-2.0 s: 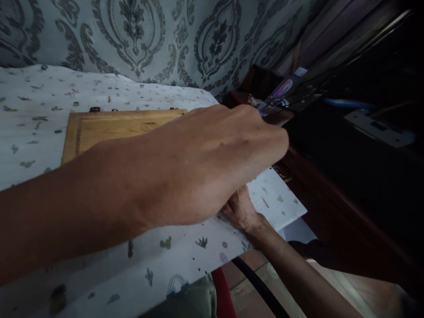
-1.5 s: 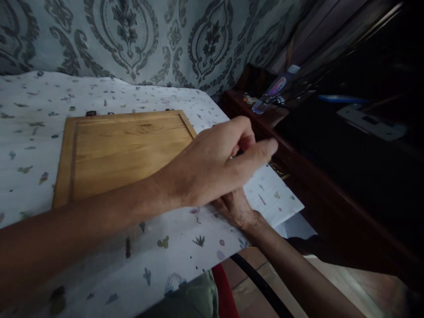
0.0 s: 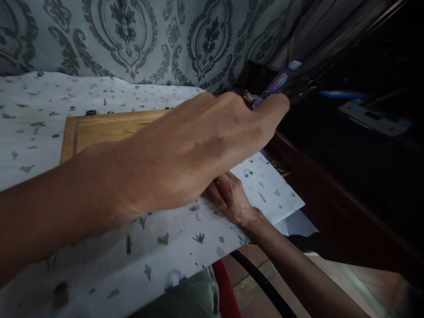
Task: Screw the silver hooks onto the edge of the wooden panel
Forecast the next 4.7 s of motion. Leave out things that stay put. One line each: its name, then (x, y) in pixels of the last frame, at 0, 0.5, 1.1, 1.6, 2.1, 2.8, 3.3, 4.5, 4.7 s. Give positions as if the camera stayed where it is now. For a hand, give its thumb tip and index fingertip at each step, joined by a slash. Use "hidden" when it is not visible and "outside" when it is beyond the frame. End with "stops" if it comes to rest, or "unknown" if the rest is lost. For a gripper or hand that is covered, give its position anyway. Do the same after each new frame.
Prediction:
left hand: (229, 148)/(240, 154) (227, 142)/(260, 130) (319, 83)/(291, 141) (245, 124)/(261, 135) (263, 108)/(261, 132) (246, 105)/(249, 123) (246, 104)/(248, 122) (248, 106)/(235, 134) (271, 101)/(256, 139)

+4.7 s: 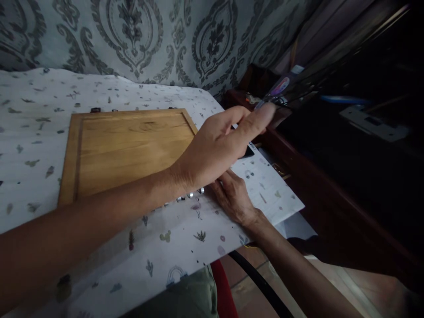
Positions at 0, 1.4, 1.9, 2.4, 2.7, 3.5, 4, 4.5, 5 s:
yellow and black screwdriver: hidden hidden hidden hidden (199, 167) (208, 161) (213, 160) (207, 162) hidden
left hand: (278, 102)/(262, 139) (271, 72)/(255, 129) (265, 57)/(252, 125) (264, 65)/(248, 128) (264, 92)/(254, 129) (256, 120)/(256, 132) (281, 112)/(266, 147) (270, 93)/(256, 140) (277, 81)/(258, 140)

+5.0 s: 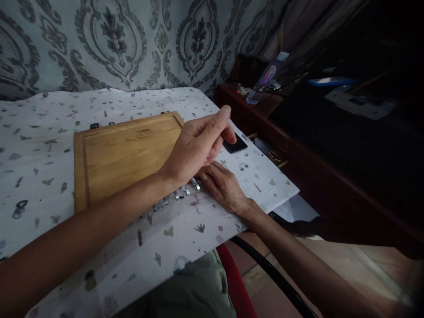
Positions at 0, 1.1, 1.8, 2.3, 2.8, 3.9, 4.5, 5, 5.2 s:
left hand: (237, 95)/(230, 143) (251, 121)/(246, 151) (288, 133)/(252, 168) (243, 87)/(230, 134) (229, 107)/(227, 136) (247, 149)/(256, 160) (250, 92)/(234, 132) (283, 146)/(244, 164) (254, 117)/(238, 145)

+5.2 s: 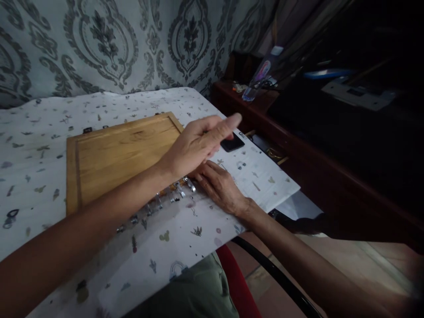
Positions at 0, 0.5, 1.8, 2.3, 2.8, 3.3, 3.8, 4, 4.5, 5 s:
yellow and black screwdriver: (191, 160) (193, 143) (189, 167) (190, 167) (190, 168) (185, 164) (185, 166) (185, 168) (188, 168) (191, 167)
left hand: (244, 114)/(230, 144) (216, 121)/(222, 140) (211, 127)/(223, 130) (259, 117)/(235, 155) (269, 145)/(230, 164) (241, 95)/(216, 137) (239, 105)/(216, 141) (237, 111)/(219, 145) (216, 104)/(217, 128) (233, 128)/(231, 143)

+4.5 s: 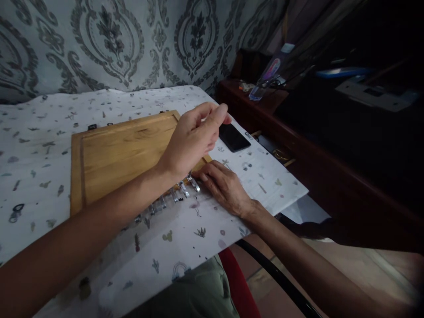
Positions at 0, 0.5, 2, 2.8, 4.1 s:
yellow and black screwdriver: (195, 167) (197, 166) (193, 169) hidden (193, 155)
left hand: (225, 101)/(226, 126) (243, 127)/(241, 143) (248, 81)/(225, 134) (233, 100)/(227, 136) (248, 83)/(243, 113)

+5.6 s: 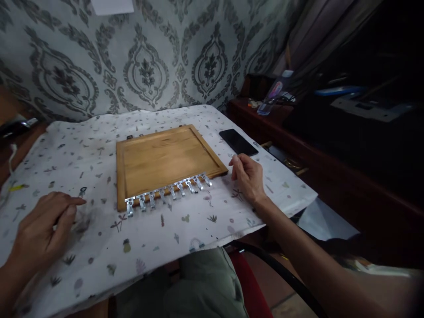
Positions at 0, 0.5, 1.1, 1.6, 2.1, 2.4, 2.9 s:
yellow and black screwdriver: hidden (78, 201) (77, 199) (75, 182) (78, 186) stops
black smartphone: (238, 142) (238, 142) (238, 142) (234, 144) hidden outside hidden
left hand: (72, 212)/(90, 204) (82, 213)/(94, 202) (87, 213)/(95, 202) (86, 198)/(95, 192) (135, 313)/(151, 231) (46, 312)/(118, 255) outside
right hand: (233, 155)/(230, 168) (241, 150)/(237, 162) (232, 150)/(249, 140) (233, 149)/(249, 135) (238, 299)/(218, 214) outside/(158, 289) outside

